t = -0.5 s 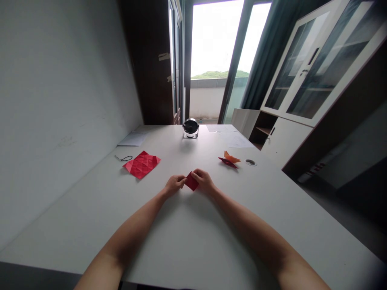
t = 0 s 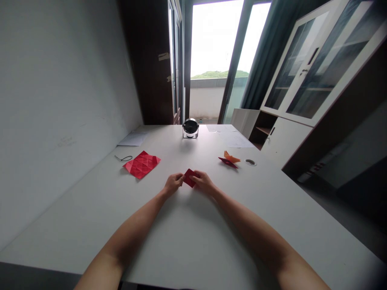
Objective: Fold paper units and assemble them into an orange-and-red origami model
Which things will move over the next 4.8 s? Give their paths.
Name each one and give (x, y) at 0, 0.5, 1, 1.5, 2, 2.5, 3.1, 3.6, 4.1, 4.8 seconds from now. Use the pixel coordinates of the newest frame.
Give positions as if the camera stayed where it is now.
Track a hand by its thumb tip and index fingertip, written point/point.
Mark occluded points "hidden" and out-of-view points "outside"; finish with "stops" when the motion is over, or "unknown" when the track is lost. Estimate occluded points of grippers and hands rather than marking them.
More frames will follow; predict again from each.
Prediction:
dark red folded origami unit: (189, 178) (191, 175) (189, 178) (185, 174) (185, 171) (185, 172) (187, 172) (187, 173) (187, 179) (187, 180)
left hand: (186, 177)/(186, 181) (186, 177)/(187, 181) (186, 177)/(187, 178) (182, 173)/(183, 177) (180, 171)/(181, 175) (179, 171)/(180, 172) (184, 174)/(184, 175) (185, 175)/(186, 172) (186, 177)/(187, 179) (186, 178)/(187, 179)

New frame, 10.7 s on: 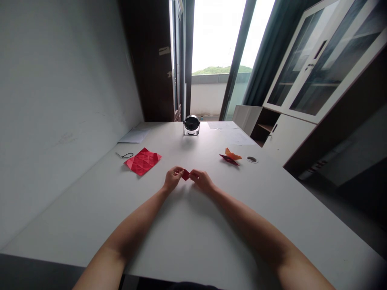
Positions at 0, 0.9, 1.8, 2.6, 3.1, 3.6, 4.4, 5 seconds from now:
left hand: (184, 172)/(184, 171) (186, 175)/(187, 175) (185, 174)/(186, 175) (179, 167)/(179, 169) (181, 169)/(181, 170) (178, 166)/(177, 168) (179, 167)/(177, 168) (182, 169)/(181, 169)

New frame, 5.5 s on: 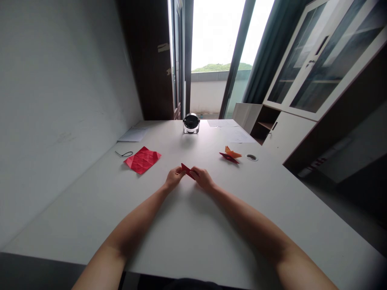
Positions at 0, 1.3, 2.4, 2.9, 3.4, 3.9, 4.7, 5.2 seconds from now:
dark red folded origami unit: (188, 171) (186, 173) (185, 170) (185, 170) (188, 169) (189, 167) (224, 157) (225, 157)
left hand: (186, 172)/(186, 173) (189, 174)/(188, 175) (184, 168)/(186, 170) (180, 165)/(182, 174) (178, 165)/(178, 170) (180, 166)/(181, 169) (178, 168)/(180, 166) (157, 166)/(155, 161)
right hand: (191, 172)/(191, 175) (189, 178)/(188, 180) (188, 177)/(191, 181) (190, 173)/(189, 177) (193, 171)/(192, 173) (199, 166)/(199, 166) (227, 161)/(228, 162) (229, 160)/(230, 160)

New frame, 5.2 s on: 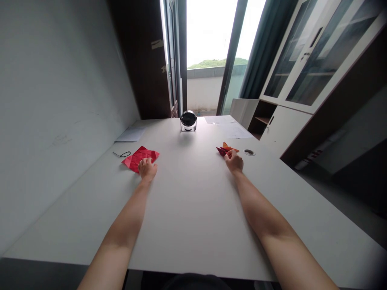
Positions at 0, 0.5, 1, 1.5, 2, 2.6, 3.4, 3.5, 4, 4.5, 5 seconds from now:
creased red paper sheet: (140, 159) (170, 157) (180, 163) (186, 168) (187, 169) stops
left hand: (156, 164)/(153, 159) (172, 169)/(174, 166) (174, 171)/(172, 158) (178, 176)/(175, 159) (177, 173)/(176, 159) (172, 170)/(175, 168) (173, 167)/(175, 168) (173, 165)/(174, 167) (171, 162)/(171, 164) (184, 176)/(185, 169) (183, 175)/(182, 166)
right hand: (227, 156)/(228, 155) (215, 157)/(215, 158) (196, 165)/(195, 163) (194, 172)/(193, 162) (194, 173)/(193, 163) (195, 172)/(193, 165) (196, 168)/(195, 169) (197, 168)/(196, 168) (199, 164)/(197, 160) (196, 166)/(193, 161) (186, 176)/(186, 166)

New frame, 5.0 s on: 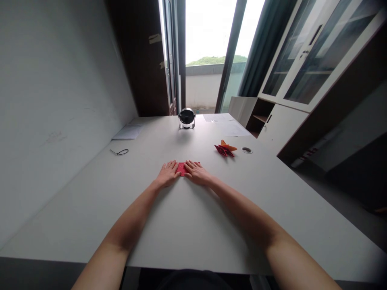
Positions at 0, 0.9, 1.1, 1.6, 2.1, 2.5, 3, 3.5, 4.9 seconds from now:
left hand: (181, 173)/(180, 164) (179, 172)/(181, 165) (180, 172)/(182, 165) (181, 172)/(179, 163) (174, 169)/(178, 164) (182, 172)/(181, 164) (174, 168)/(173, 161) (179, 172)/(177, 164) (176, 171)/(179, 159)
right hand: (184, 174)/(184, 165) (188, 169)/(185, 164) (187, 171)/(184, 165) (192, 167)/(195, 159) (189, 168)/(187, 163) (188, 170)/(186, 164) (192, 166)/(194, 159) (189, 170)/(189, 162) (191, 170)/(186, 165)

